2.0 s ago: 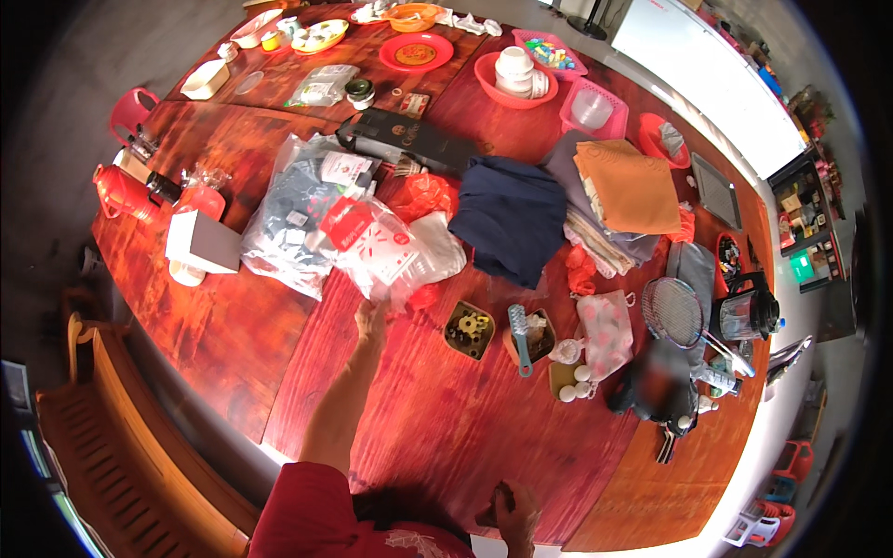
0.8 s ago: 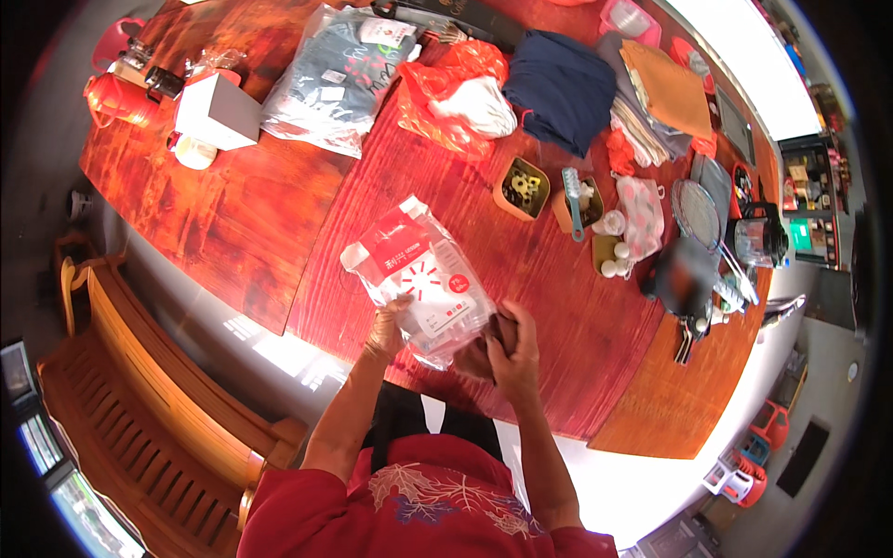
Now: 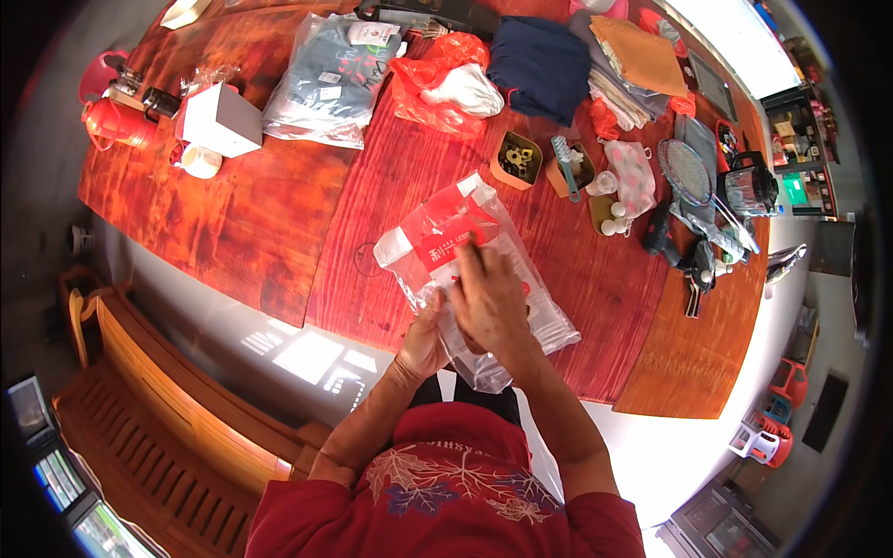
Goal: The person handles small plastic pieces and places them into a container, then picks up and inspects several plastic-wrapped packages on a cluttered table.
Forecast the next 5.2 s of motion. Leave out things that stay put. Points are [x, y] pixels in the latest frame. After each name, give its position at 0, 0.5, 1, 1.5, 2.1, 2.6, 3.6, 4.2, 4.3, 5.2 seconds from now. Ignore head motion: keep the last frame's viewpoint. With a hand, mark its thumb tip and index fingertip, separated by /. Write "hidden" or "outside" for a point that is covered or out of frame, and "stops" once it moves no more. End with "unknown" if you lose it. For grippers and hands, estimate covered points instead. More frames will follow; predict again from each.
clear plastic package with red and white label: [453, 272] [431, 268] [407, 244] [448, 295] [467, 318] [450, 378] [423, 298] [437, 285] [429, 298] [455, 280]
brown wiping cloth: [472, 286] [500, 299] [479, 304] [545, 348] [537, 363] [511, 354] [544, 335] [427, 327] [464, 287] [419, 297]
left hand: [436, 294]/[470, 287] [400, 283]/[442, 275] [379, 266]/[422, 256] [413, 309]/[432, 288] [442, 325]/[446, 313] [405, 327]/[432, 306] [405, 303]/[404, 281] [399, 311]/[413, 298] [398, 307]/[411, 294] [415, 311]/[426, 280]
right hand: [458, 285]/[458, 251] [502, 276]/[499, 248] [476, 315]/[485, 285] [515, 316]/[504, 286] [510, 324]/[497, 311] [510, 355]/[492, 346] [545, 325]/[566, 277] [436, 350]/[424, 324] [464, 323]/[467, 293] [430, 343]/[423, 307]

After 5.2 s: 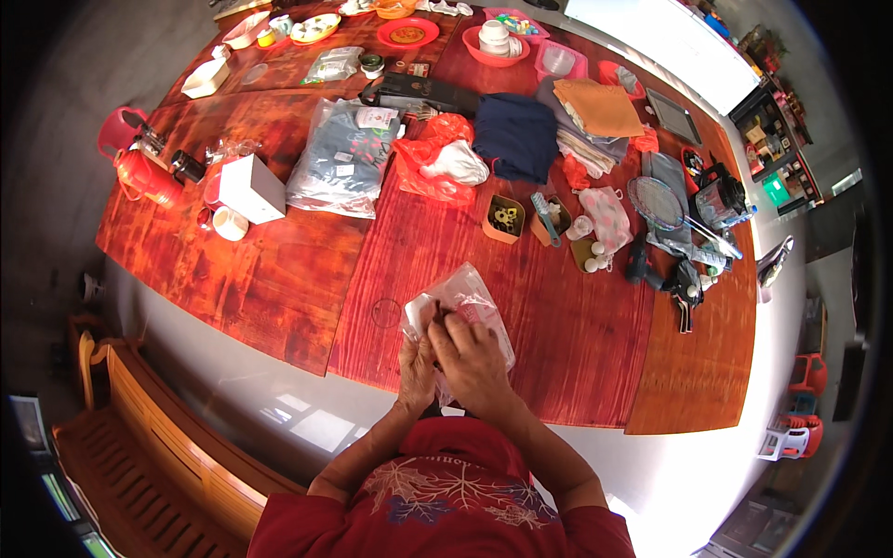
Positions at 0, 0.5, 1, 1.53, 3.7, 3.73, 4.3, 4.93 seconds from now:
clear plastic package with red and white label: [460, 310] [451, 332] [451, 330] [431, 349] [384, 358] [384, 356] [402, 332] [407, 358]
brown wiping cloth: [434, 317] [508, 335] [540, 359] [469, 342] [433, 362] [431, 366] [390, 359] [470, 370]
left hand: [430, 336]/[437, 313] [424, 326]/[419, 304] [415, 324]/[423, 314] [389, 319]/[421, 313] [403, 325]/[407, 333] [395, 321]/[400, 333] [407, 320]/[419, 323] [400, 323]/[416, 325]
right hand: [445, 354]/[438, 324] [503, 348]/[504, 318] [530, 360]/[539, 330] [442, 374]/[456, 351] [439, 383]/[433, 364] [439, 391]/[432, 373] [394, 391]/[386, 368] [432, 413]/[460, 362]

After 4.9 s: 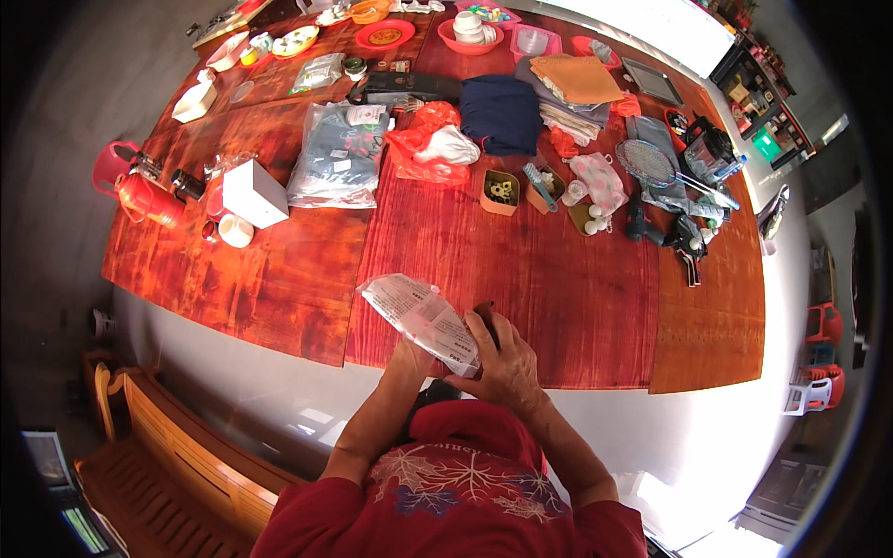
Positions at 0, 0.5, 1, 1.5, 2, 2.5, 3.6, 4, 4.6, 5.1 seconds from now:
clear plastic package with red and white label: [421, 324] [470, 273] [467, 247] [489, 249] [484, 236] [450, 176] [464, 155] [463, 154] [453, 150] [443, 129]
brown wiping cloth: [484, 324] [519, 301] [486, 349] [540, 235] [536, 233] [538, 308] [508, 312] [499, 318] [514, 315] [515, 322]
left hand: [411, 293]/[426, 293] [440, 311]/[452, 293] [439, 286]/[449, 273] [459, 284]/[461, 269] [458, 268]/[456, 258] [429, 203]/[434, 200] [454, 177]/[441, 184] [464, 181]/[437, 155] [438, 158]/[439, 157] [460, 153]/[442, 125]
right hand: [452, 375]/[473, 315] [502, 313]/[508, 291] [485, 351]/[487, 336] [542, 244]/[539, 233] [532, 240]/[535, 231] [537, 295]/[539, 289] [510, 302]/[511, 295] [502, 309]/[504, 300] [518, 306]/[520, 299] [517, 311]/[520, 306]

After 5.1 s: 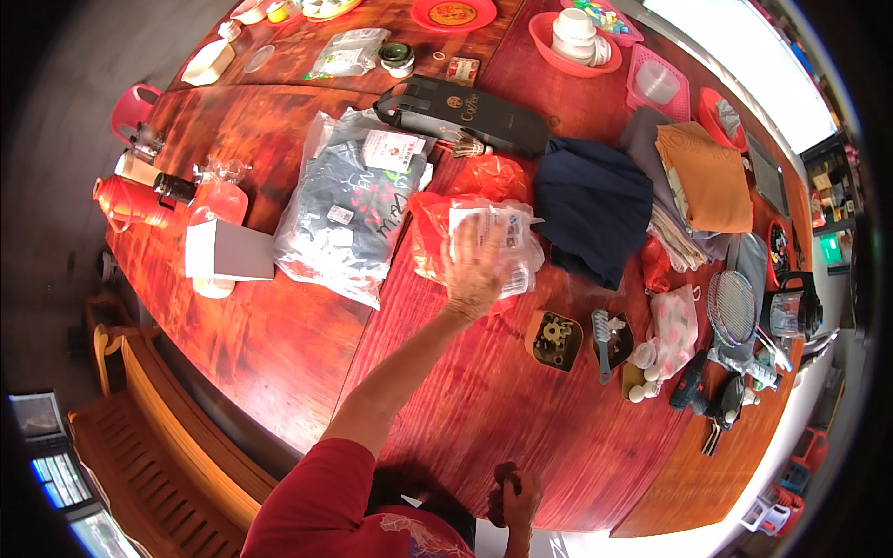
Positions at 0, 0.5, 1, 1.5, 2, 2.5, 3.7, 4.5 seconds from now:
clear plastic package with red and white label: [495, 248] [486, 241] [482, 278] stops
brown wiping cloth: [501, 492] [505, 495] [492, 502] [474, 508] [448, 511] [439, 491] [370, 376] [364, 306]
blue jeans in clear plastic bag: [352, 204] [352, 204] [352, 204] [350, 206] [348, 265] [356, 386] [337, 400] [330, 394]
left hand: [514, 265]/[499, 219] [526, 257]/[500, 214] [346, 290]/[330, 305] [370, 276]/[371, 284] [386, 337]/[397, 337] [380, 461]/[380, 462] [342, 394]/[310, 357] [347, 398]/[319, 357]
right hand: [509, 481]/[515, 474] [511, 484]/[516, 478] [498, 489]/[503, 483] [480, 496]/[486, 489] [454, 501]/[461, 493] [449, 483]/[458, 475] [359, 397]/[362, 381] [370, 325]/[362, 313]

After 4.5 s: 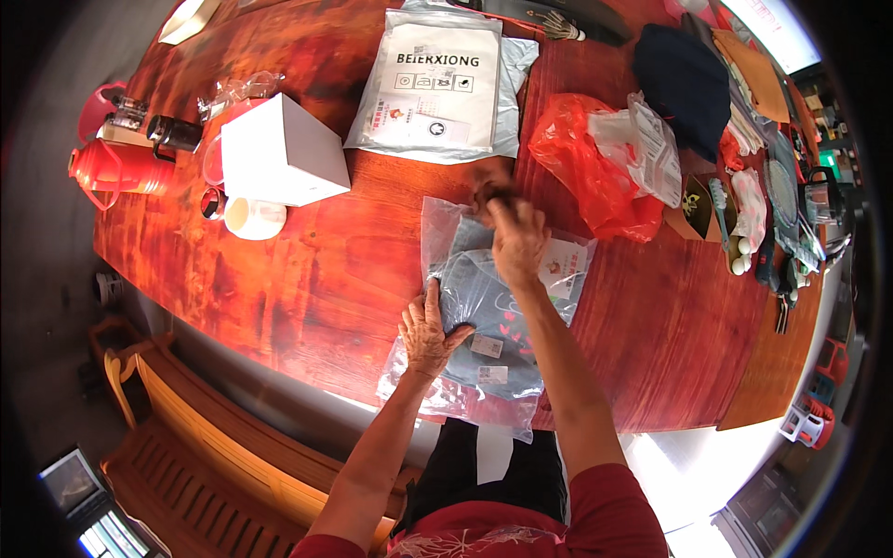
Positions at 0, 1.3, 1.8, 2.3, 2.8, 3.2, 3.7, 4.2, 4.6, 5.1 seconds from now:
brown wiping cloth: [491, 195] [470, 278] [513, 461] [492, 380] [498, 283] [421, 344] [525, 315] [477, 212] [534, 293] [574, 345]
left hand: [473, 327]/[429, 282] [445, 288]/[416, 269] [468, 293]/[414, 264] [465, 288]/[413, 264] [470, 257]/[423, 229] [476, 264]/[435, 231] [459, 306]/[422, 270] [470, 305]/[433, 268] [465, 306]/[417, 274] [459, 311]/[446, 288]
right hand: [502, 219]/[492, 204] [478, 318]/[472, 298] [525, 455]/[513, 455] [509, 413]/[504, 408] [495, 319]/[495, 303] [408, 377]/[411, 364] [499, 337]/[509, 309] [478, 213]/[475, 210] [525, 317]/[530, 300] [552, 367]/[557, 353]

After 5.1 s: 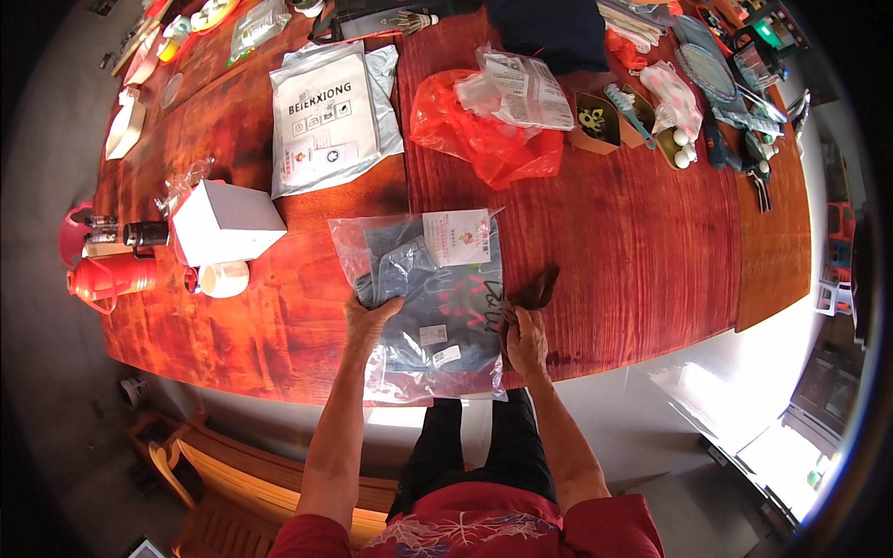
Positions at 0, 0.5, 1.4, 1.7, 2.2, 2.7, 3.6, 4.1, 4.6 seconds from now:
brown wiping cloth: [530, 296] [567, 321] [484, 267] [447, 264] [451, 229] [535, 354] [403, 370] [365, 350] [408, 295]
blue jeans in clear plastic bag: [430, 300] [400, 278] [442, 318] [445, 323] [441, 323] [444, 320] [453, 326] [453, 326] [439, 327]
left hand: [400, 298]/[386, 283] [420, 301]/[407, 286] [492, 352]/[447, 309] [490, 351]/[457, 313] [497, 351]/[455, 309] [495, 348]/[450, 307] [401, 372]/[365, 351] [377, 387]/[364, 362] [401, 308]/[400, 287]
right hand: [516, 323]/[516, 308] [580, 322]/[583, 307] [490, 290]/[488, 279] [433, 306]/[428, 296] [466, 256]/[456, 240] [544, 393]/[537, 371] [423, 389]/[415, 381] [376, 383]/[368, 376] [403, 341]/[394, 322]

